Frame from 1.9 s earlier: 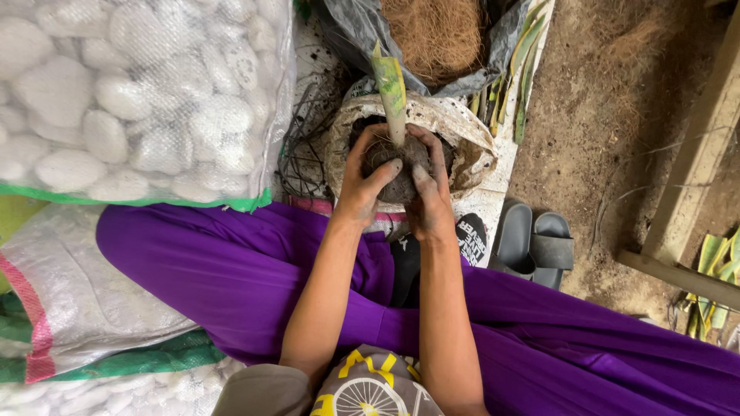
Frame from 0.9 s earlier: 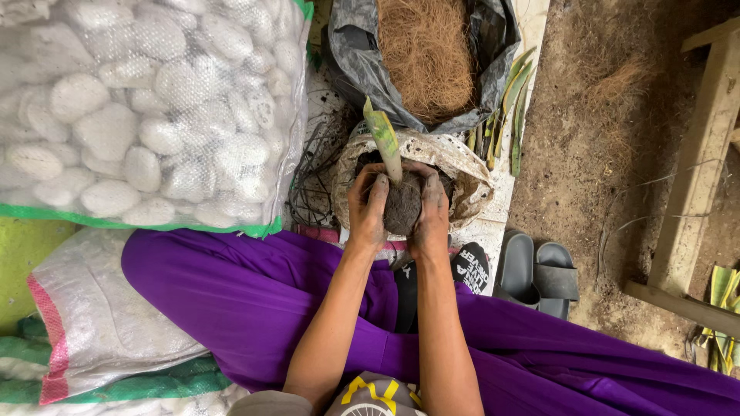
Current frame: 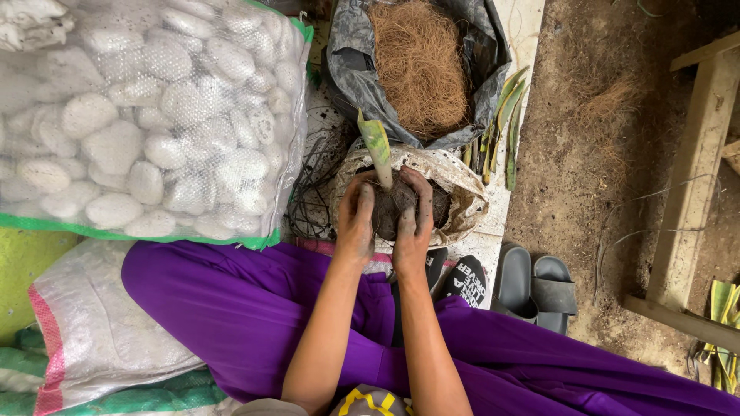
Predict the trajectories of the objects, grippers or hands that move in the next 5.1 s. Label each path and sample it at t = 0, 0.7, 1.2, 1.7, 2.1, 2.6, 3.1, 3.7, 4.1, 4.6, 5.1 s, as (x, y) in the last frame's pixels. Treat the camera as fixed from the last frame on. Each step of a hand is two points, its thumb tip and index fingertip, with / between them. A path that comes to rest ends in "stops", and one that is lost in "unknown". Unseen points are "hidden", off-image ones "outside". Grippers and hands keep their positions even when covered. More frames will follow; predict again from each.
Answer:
snake plant cutting with soil ball: (391, 206) (392, 214) (394, 222) (388, 216) (389, 215) (390, 214) (390, 221) (398, 221) (402, 224) (394, 210) (397, 223)
left hand: (368, 185)/(377, 173) (378, 194)/(385, 177) (405, 210)/(403, 184) (388, 197)/(385, 185) (389, 198)/(386, 187) (387, 199)/(380, 187) (401, 209)/(397, 198) (413, 220)/(407, 205) (417, 217)/(410, 179) (401, 202)/(397, 181) (401, 208)/(403, 201)
right hand: (407, 210)/(405, 177) (421, 202)/(402, 181) (430, 202)/(410, 176) (413, 192)/(386, 183) (415, 191)/(412, 161) (423, 197)/(404, 168) (417, 190)/(397, 173) (446, 192)/(402, 168) (432, 199)/(398, 195) (426, 201)/(406, 183) (437, 188)/(397, 166)

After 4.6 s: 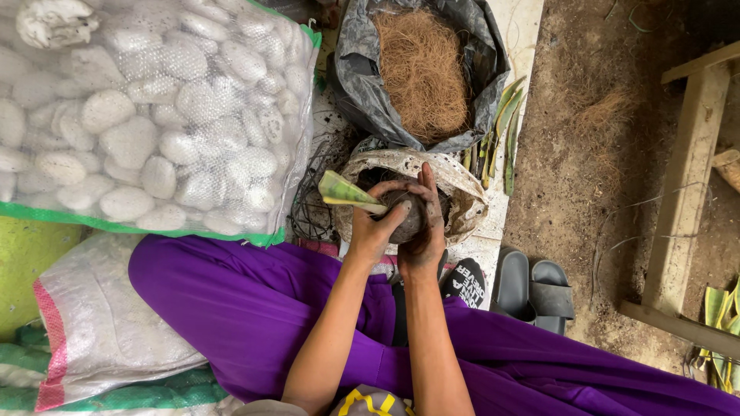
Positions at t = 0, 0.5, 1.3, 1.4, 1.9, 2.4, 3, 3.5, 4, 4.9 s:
snake plant cutting with soil ball: (401, 215) (404, 228) (413, 232) (413, 230) (407, 225) (399, 224) (413, 233) (408, 219) (402, 216) (404, 223)
left hand: (408, 207)/(404, 187) (408, 214)/(410, 206) (429, 233)/(423, 187) (429, 228)/(418, 172) (413, 212)/(397, 172) (393, 210)/(399, 195) (416, 223)/(424, 208) (407, 198)/(412, 188) (401, 197)/(405, 188) (404, 205)/(397, 184)
right hand: (433, 207)/(413, 190) (443, 195)/(404, 173) (446, 197)/(411, 181) (440, 205)/(404, 191) (430, 209)/(407, 198) (440, 204)/(417, 173) (448, 205)/(424, 198) (446, 208)/(423, 195) (435, 207)/(438, 184) (427, 203)/(409, 196)

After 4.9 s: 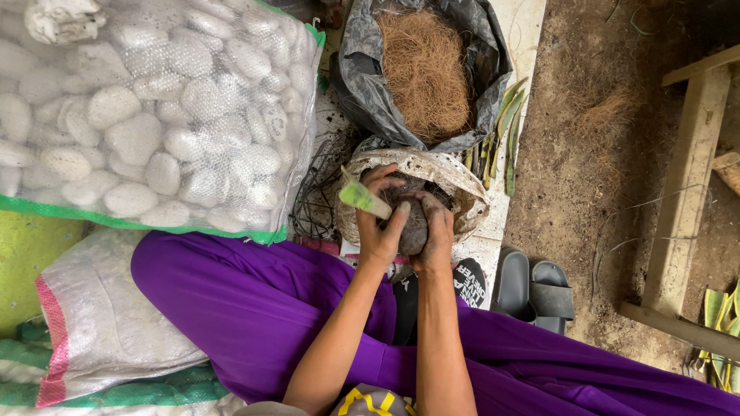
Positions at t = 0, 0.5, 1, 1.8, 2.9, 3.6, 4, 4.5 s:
snake plant cutting with soil ball: (407, 224) (399, 219) (401, 224) (405, 220) (407, 220) (397, 218) (397, 224) (410, 239)
left hand: (407, 207)/(401, 185) (404, 204)/(402, 197) (405, 213)/(405, 202) (404, 201)/(390, 174) (410, 203)/(415, 195) (396, 199)/(402, 192) (400, 208)/(404, 201) (430, 237)/(425, 221)
right hand: (430, 205)/(412, 197) (430, 194)/(421, 189) (433, 199)/(433, 183) (439, 198)/(415, 193) (433, 208)/(414, 178) (422, 196)/(411, 182) (422, 198)/(412, 185) (454, 202)/(412, 183)

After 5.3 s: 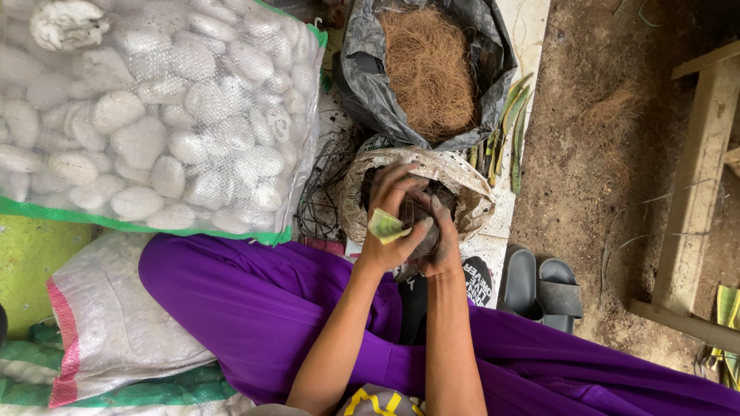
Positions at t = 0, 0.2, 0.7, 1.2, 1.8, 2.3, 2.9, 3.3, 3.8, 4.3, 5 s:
snake plant cutting with soil ball: (416, 230) (415, 232) (401, 216) (412, 221) (404, 212) (401, 224) (406, 224) (398, 219) stops
left hand: (429, 219)/(421, 188) (425, 218)/(416, 186) (405, 207)/(413, 186) (424, 225)/(418, 186) (399, 193)/(398, 168) (402, 203)/(406, 194) (409, 208)/(393, 162) (405, 203)/(407, 193) (403, 204)/(414, 204) (395, 194)/(399, 178) (409, 218)/(411, 200)
right hand: (437, 201)/(409, 192) (428, 207)/(411, 199) (428, 205)/(414, 197) (464, 200)/(425, 170) (434, 201)/(423, 191) (423, 202)/(431, 175) (429, 206)/(406, 198) (423, 198)/(424, 182) (439, 195)/(399, 194) (436, 202)/(406, 195) (440, 193)/(428, 172)

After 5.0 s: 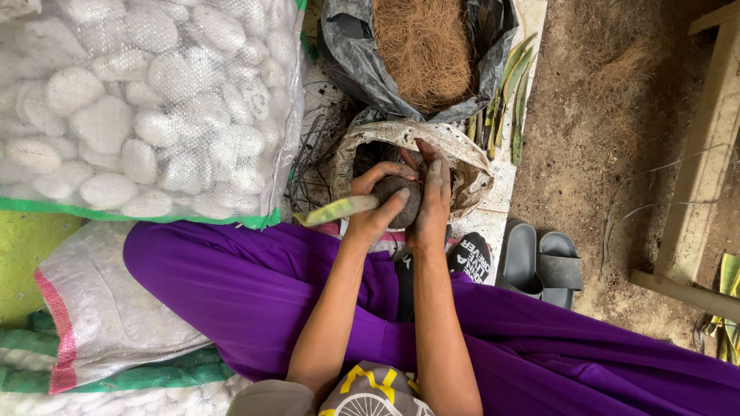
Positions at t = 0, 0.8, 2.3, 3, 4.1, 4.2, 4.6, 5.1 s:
snake plant cutting with soil ball: (395, 200) (399, 195) (404, 198) (412, 207) (413, 208) (420, 209) (407, 198) (393, 201)
left hand: (406, 194)/(408, 175) (397, 175)/(375, 134) (395, 176)/(408, 158) (419, 203)/(424, 152) (420, 200)/(426, 183) (428, 201)/(431, 162) (408, 175)/(385, 130) (395, 184)/(399, 174)
right hand: (439, 167)/(426, 145) (423, 181)/(409, 168) (447, 191)/(408, 176) (449, 178)/(412, 159) (477, 176)/(429, 139) (477, 181)/(426, 147) (437, 184)/(411, 167) (474, 179)/(421, 136)

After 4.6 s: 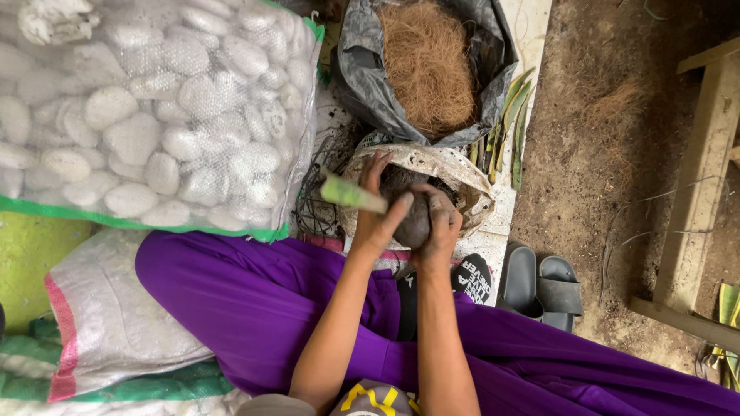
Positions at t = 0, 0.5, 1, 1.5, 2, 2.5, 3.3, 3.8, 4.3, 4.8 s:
snake plant cutting with soil ball: (409, 218) (395, 221) (403, 230) (404, 202) (397, 223) (400, 226) (384, 215) (389, 216) (390, 220) (390, 225)
left hand: (411, 196)/(390, 152) (398, 205)/(402, 195) (411, 212)/(402, 174) (427, 216)/(404, 173) (405, 208)/(411, 202) (409, 202)/(395, 165) (387, 195)/(390, 188) (392, 205)/(398, 193) (398, 213)/(398, 198) (399, 222)/(398, 207)
right hand: (439, 205)/(414, 189) (474, 202)/(424, 159) (422, 196)/(400, 197) (464, 210)/(445, 163) (440, 193)/(434, 163) (421, 203)/(402, 203) (453, 212)/(430, 161) (450, 210)/(435, 164) (454, 213)/(431, 163) (478, 209)/(424, 165)

